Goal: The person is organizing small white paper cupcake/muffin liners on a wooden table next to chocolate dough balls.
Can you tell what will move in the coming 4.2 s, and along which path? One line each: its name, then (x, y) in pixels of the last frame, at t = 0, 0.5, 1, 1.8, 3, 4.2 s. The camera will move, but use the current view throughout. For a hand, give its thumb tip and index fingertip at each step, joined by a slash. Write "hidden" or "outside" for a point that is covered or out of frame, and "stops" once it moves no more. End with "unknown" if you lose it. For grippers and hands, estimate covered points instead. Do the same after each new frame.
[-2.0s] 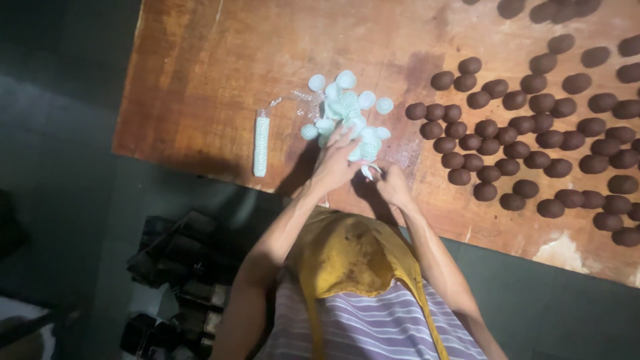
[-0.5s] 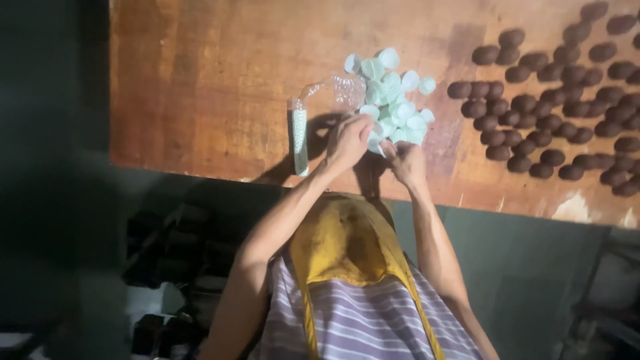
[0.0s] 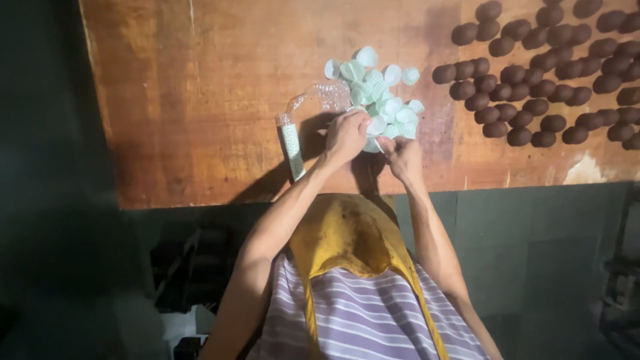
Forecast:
plastic sleeve of stacked paper liners: (292, 148) (292, 148) (292, 148) (292, 151) (258, 186) (260, 162)
small stack of paper liners: hidden hidden hidden hidden (280, 143) (344, 157)
left hand: (367, 124)/(368, 122) (366, 150)/(364, 126) (355, 138)/(346, 127) (302, 158)/(291, 138) (256, 158)/(264, 154) (337, 151)/(340, 148)
right hand: (380, 144)/(385, 155) (375, 142)/(371, 137) (384, 128)/(383, 128) (302, 139)/(296, 124) (287, 146)/(288, 143) (350, 154)/(350, 165)

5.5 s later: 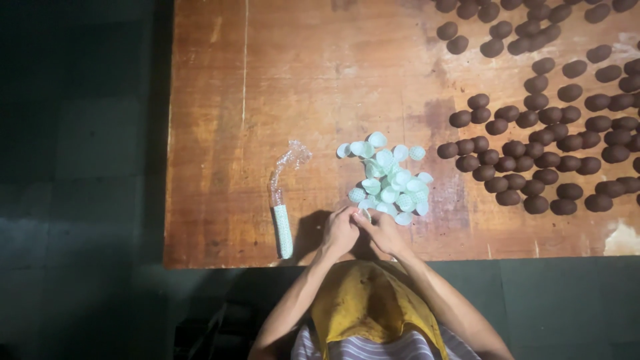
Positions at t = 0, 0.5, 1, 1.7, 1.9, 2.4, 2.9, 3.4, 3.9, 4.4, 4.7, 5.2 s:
left hand: (355, 214)/(358, 211) (357, 212)/(358, 213) (365, 212)/(362, 200) (353, 193)/(353, 190) (361, 190)/(347, 172) (360, 203)/(359, 198) (358, 209)/(360, 201) (362, 213)/(362, 206) (359, 204)/(360, 198) (363, 207)/(366, 200) (362, 202)/(358, 183) (370, 210)/(369, 202)
right hand: (356, 218)/(357, 220) (360, 214)/(363, 221) (367, 213)/(364, 214) (366, 210)/(371, 217) (370, 205)/(369, 204) (364, 207)/(366, 217) (361, 213)/(361, 216) (361, 215)/(360, 212) (362, 210)/(360, 213) (364, 210)/(360, 206) (363, 215)/(362, 210) (368, 216)/(365, 212)

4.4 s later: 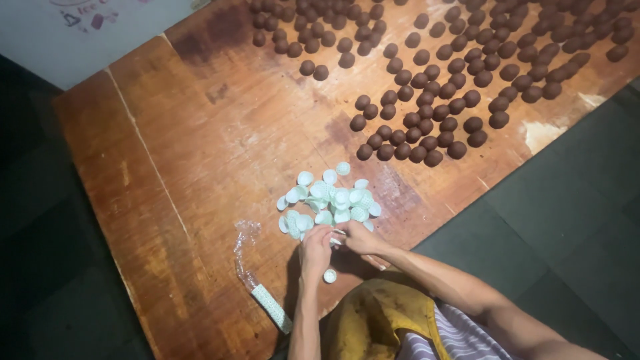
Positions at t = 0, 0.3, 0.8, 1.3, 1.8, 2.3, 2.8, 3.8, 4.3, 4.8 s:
left hand: (332, 236)/(332, 228) (327, 234)/(315, 218) (339, 234)/(336, 227) (328, 225)/(328, 220) (334, 223)/(307, 206) (341, 229)/(339, 224) (344, 231)/(341, 224) (330, 224)/(329, 219) (326, 221)/(298, 206) (334, 227)/(309, 209)
right hand: (335, 237)/(330, 236) (338, 241)/(335, 237) (341, 240)/(338, 237) (341, 234)/(351, 238) (345, 232)/(348, 234) (345, 235)/(344, 234) (345, 234)/(344, 234) (340, 230)/(348, 235) (344, 230)/(347, 231) (341, 231)/(340, 229)

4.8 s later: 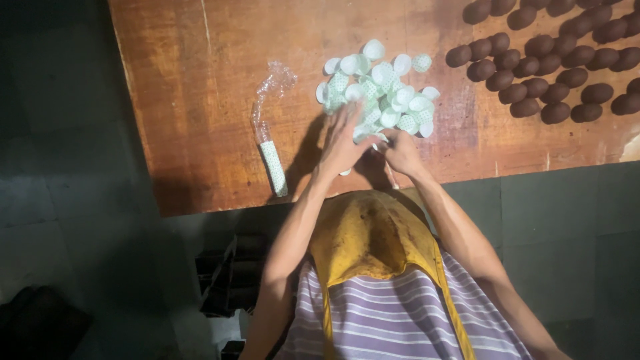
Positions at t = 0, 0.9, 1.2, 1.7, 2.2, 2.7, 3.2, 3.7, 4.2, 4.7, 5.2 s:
thin stack of white paper liners: (346, 172) (346, 172) (346, 172) (348, 168) (359, 158) (371, 157) (372, 165) (374, 160) (374, 159) (376, 159) (388, 156)
left hand: (376, 136)/(361, 103) (363, 129)/(365, 127) (356, 125)/(334, 104) (351, 160)/(340, 155) (354, 155)/(357, 154) (367, 149)/(367, 148) (366, 154)/(369, 155) (355, 145)/(355, 148) (353, 145)/(352, 141) (371, 148)/(370, 149) (364, 137)/(360, 131)
right hand: (376, 145)/(374, 142) (370, 145)/(374, 146) (392, 127)/(394, 112) (350, 165)/(350, 160) (362, 158)/(365, 159) (369, 157)/(367, 165) (367, 162)/(365, 166) (368, 156)/(369, 165) (370, 158)/(374, 165) (372, 155)/(380, 168) (382, 153)/(382, 159)

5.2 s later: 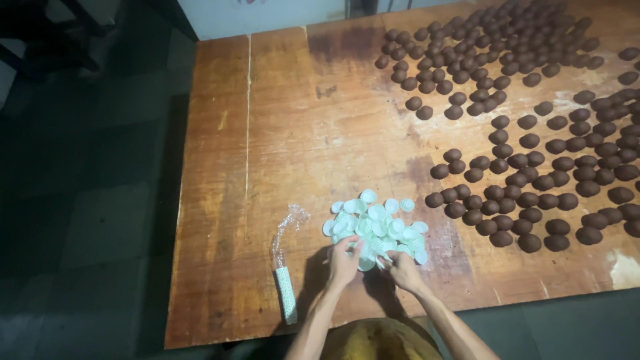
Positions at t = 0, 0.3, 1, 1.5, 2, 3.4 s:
left hand: (362, 242)/(358, 238) (358, 243)/(357, 242) (375, 259)/(374, 261) (376, 263)/(375, 258) (378, 259)/(377, 256) (366, 245)/(366, 245)

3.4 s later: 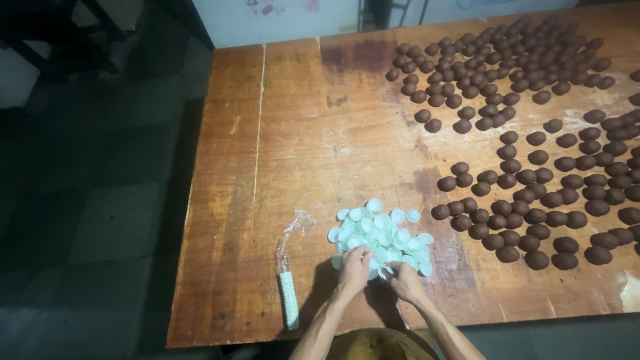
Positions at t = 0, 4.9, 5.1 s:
left hand: (371, 254)/(370, 253) (377, 274)/(374, 257) (376, 276)/(375, 269)

